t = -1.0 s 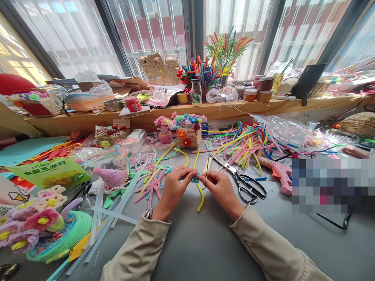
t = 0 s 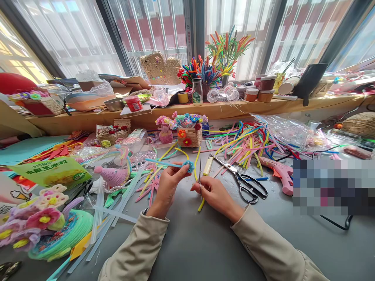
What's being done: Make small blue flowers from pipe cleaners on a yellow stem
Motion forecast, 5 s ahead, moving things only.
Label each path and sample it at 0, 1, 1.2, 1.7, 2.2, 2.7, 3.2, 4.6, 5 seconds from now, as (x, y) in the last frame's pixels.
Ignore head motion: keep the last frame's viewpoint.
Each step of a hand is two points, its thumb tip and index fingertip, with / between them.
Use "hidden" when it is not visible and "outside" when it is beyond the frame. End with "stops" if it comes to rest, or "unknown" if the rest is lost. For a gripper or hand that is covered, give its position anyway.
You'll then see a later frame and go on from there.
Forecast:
right hand: (193, 184)/(196, 194) (189, 191)/(202, 197) (191, 188)/(203, 198) (190, 190)/(205, 196) stops

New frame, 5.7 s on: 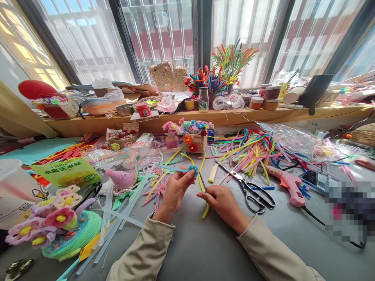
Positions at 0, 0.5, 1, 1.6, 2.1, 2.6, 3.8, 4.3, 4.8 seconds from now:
left hand: (193, 172)/(191, 170) (196, 174)/(192, 172) (199, 174)/(195, 172) (195, 172)/(195, 171) (198, 175)/(197, 175) (195, 172)/(193, 171) (197, 174)/(193, 178) (198, 175)/(194, 179) (197, 173)/(195, 174)
right hand: (198, 193)/(214, 202) (196, 198)/(204, 204) (197, 195)/(206, 202) (199, 191)/(210, 202) (196, 198)/(207, 205) (198, 193)/(211, 206) stops

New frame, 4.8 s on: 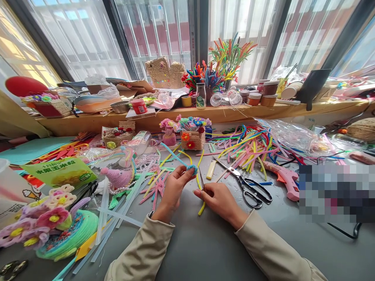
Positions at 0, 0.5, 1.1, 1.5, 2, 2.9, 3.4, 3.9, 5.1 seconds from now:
light blue pipe cleaner flower: (191, 169) (191, 169) (190, 168) (191, 168) (189, 167) (180, 165) stops
small silver scissors: (202, 182) (201, 182) (201, 181) (201, 182) (206, 175) (204, 180) (203, 184) stops
left hand: (194, 170)/(192, 171) (194, 171)/(194, 169) (193, 170)/(191, 167) (193, 170)/(190, 170) (192, 170)/(190, 165) (187, 166)/(186, 166) (188, 166)/(187, 168) stops
right hand: (195, 191)/(209, 201) (194, 193)/(208, 203) (196, 191)/(209, 202) (194, 193)/(208, 202) (200, 184)/(207, 198) (206, 187)/(205, 191) (239, 176)/(242, 168) (265, 182)/(277, 177) (264, 180)/(275, 177)

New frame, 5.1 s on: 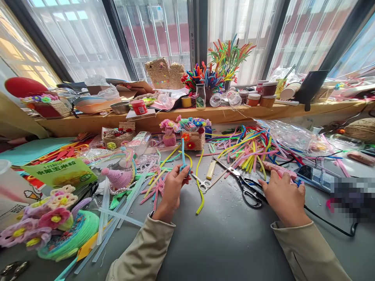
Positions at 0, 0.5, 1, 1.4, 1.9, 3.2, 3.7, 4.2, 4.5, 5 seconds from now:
light blue pipe cleaner flower: (183, 165) (184, 165) (185, 165) (185, 166) (184, 165) (182, 167) (191, 168) (246, 175) (246, 173) (245, 172)
pink hot glue gun: (282, 173) (283, 173) (286, 174) (291, 176) (293, 175) (287, 182) (292, 179) (296, 179) stops
left hand: (190, 167)/(189, 170) (191, 167)/(190, 170) (191, 168)/(190, 170) (191, 167)/(190, 170) (191, 167)/(190, 170) (190, 168)/(190, 167) (205, 167)/(201, 176) (269, 170)/(259, 174) (265, 167)/(254, 172) (258, 168)/(253, 172)
right hand: (263, 180)/(274, 176) (279, 177)/(293, 170) (292, 181)/(297, 171) (295, 183)/(295, 171) (295, 185)/(297, 170) (282, 191)/(296, 181) (282, 185)/(303, 180) (286, 183)/(310, 177) stops

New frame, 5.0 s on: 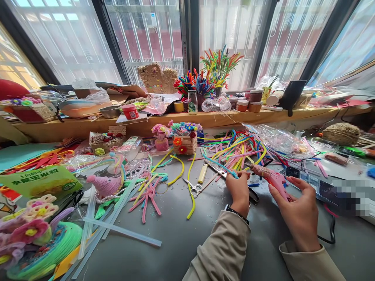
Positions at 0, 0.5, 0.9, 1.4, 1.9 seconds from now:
left hand: (246, 171)/(242, 175) (242, 168)/(238, 172) (256, 170)/(253, 171) stops

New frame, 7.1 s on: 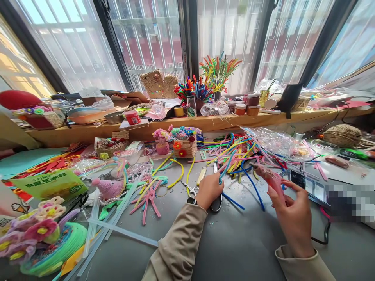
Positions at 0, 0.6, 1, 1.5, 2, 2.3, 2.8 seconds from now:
light blue pipe cleaner flower: (221, 179) (203, 174) (194, 176) (185, 175) (194, 178) (196, 175) (197, 176)
pink hot glue gun: (274, 182) (248, 188) (248, 188) (251, 190) stops
large black-handled scissors: (216, 192) (194, 179) (201, 176) stops
left hand: (222, 182)/(221, 181) (204, 176)/(204, 176) (202, 174)/(202, 179) (189, 170)/(195, 177) (192, 168)/(202, 166) (200, 176)/(202, 174) (200, 179)/(201, 177)
right hand: (266, 189)/(279, 183) (249, 193)/(255, 182) (248, 193)/(255, 179) (223, 187)/(222, 182) (197, 178)/(196, 182) (201, 178)/(200, 182) (202, 179)/(200, 180)

